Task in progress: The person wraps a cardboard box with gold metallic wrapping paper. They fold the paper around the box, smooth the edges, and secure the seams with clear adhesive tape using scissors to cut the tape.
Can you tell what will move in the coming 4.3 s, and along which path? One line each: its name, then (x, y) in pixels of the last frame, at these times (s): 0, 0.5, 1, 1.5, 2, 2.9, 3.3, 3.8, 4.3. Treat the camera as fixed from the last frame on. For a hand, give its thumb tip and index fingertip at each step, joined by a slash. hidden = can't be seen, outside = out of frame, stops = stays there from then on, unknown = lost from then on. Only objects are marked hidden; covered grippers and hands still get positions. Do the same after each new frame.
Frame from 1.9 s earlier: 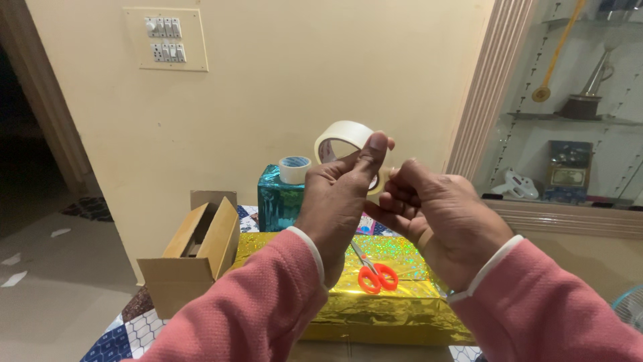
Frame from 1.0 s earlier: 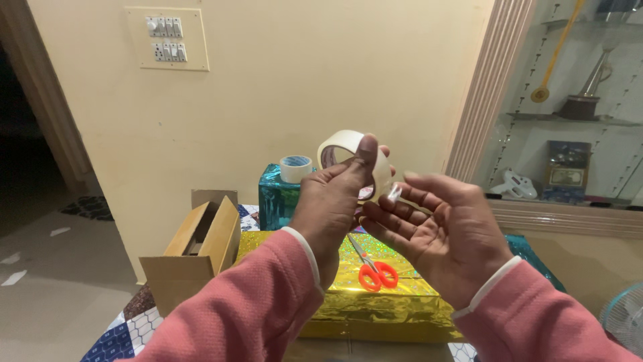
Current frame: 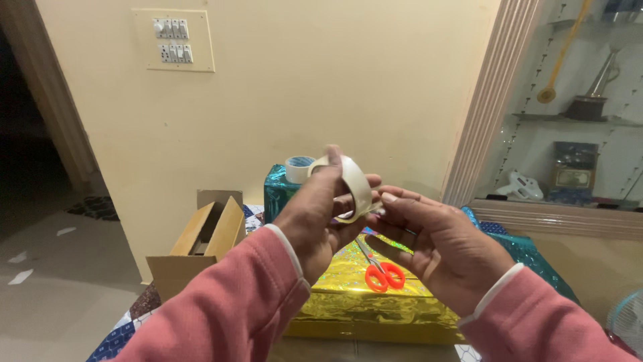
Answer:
clear adhesive tape roll: (342, 188) (358, 211) (349, 232) (333, 245) (336, 251) (352, 273) (348, 290) (311, 275) (318, 271)
orange-handled scissors: (379, 268) (379, 268) (379, 268) (379, 268) (379, 268) (379, 268) (379, 268) (368, 265) (378, 242)
left hand: (342, 163)/(372, 178) (382, 227)/(362, 209) (367, 254)/(343, 232) (340, 263)/(342, 228) (350, 252)/(346, 240) (375, 229)/(368, 236) (370, 244)/(363, 250) (335, 231)/(326, 235) (332, 221)/(332, 237)
right hand: (393, 201)/(373, 192) (402, 185)/(383, 196) (377, 216)/(374, 219) (355, 237)/(355, 240) (360, 243)/(356, 249) (389, 221)/(387, 210) (398, 255)/(396, 252) (372, 276)/(388, 251) (397, 244)/(391, 255)

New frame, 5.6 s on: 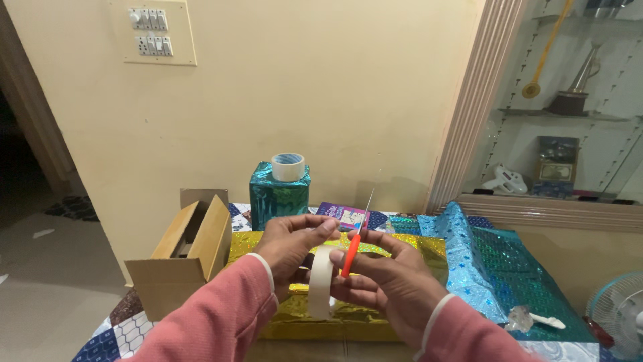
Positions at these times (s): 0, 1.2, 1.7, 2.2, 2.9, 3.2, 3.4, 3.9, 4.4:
clear adhesive tape roll: (323, 283) (318, 279) (318, 279) (317, 288) (286, 286) (268, 284) (259, 283) (262, 282) (266, 287)
orange-handled scissors: (356, 241) (390, 268) (391, 269) (389, 269) (345, 257) (310, 263) (300, 257) (304, 250) (351, 236)
left hand: (333, 221)/(336, 227) (346, 223)/(343, 227) (346, 224)/(345, 227) (351, 214)/(352, 218) (305, 211)/(306, 213) (284, 209)/(290, 210) (274, 211)/(280, 212) (274, 210)/(278, 213) (289, 221)/(291, 226)
right hand: (340, 249)/(348, 235) (407, 278)/(391, 268) (407, 277)/(387, 269) (397, 282)/(384, 272) (353, 270)/(368, 260) (306, 256)/(312, 247) (299, 250)/(308, 241) (305, 248)/(311, 234) (365, 240)/(361, 227)

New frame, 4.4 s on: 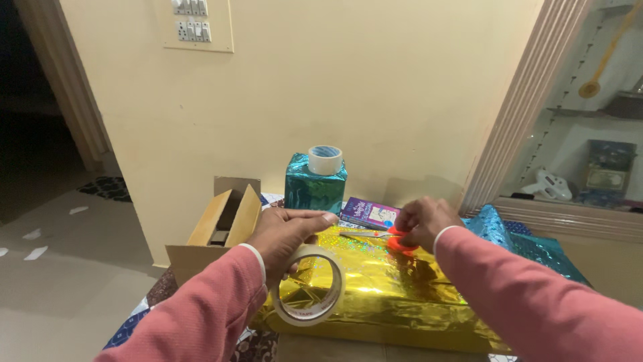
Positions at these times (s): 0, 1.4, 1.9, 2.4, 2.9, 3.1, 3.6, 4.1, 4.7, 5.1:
clear adhesive tape roll: (306, 286) (360, 322) hidden hidden hidden hidden hidden (357, 288) stops
small piece of clear tape: hidden (440, 233) (469, 256) (440, 297) (461, 282) (469, 294) (482, 271) (458, 268) hidden hidden
left hand: (334, 219)/(332, 223) (407, 264)/(391, 265) (387, 280)/(385, 282) (390, 278)/(389, 272) (413, 292)/(403, 286) (412, 293)/(408, 291) (413, 299)/(419, 301) (423, 285)/(422, 284) stops
right hand: (403, 243)/(399, 229) (456, 240)/(448, 241) (478, 259)/(470, 259) (443, 299)/(444, 293) (465, 285)/(465, 288) (471, 299)/(474, 296) (490, 276)/(482, 281) (462, 266)/(466, 276) (458, 274)/(472, 290) (452, 274)/(456, 286)

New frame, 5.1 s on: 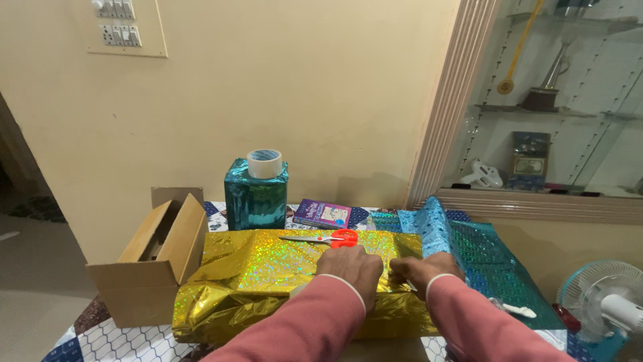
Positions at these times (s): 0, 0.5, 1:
right hand: (394, 264)/(399, 276) (400, 269)/(415, 280) (386, 271)/(428, 271)

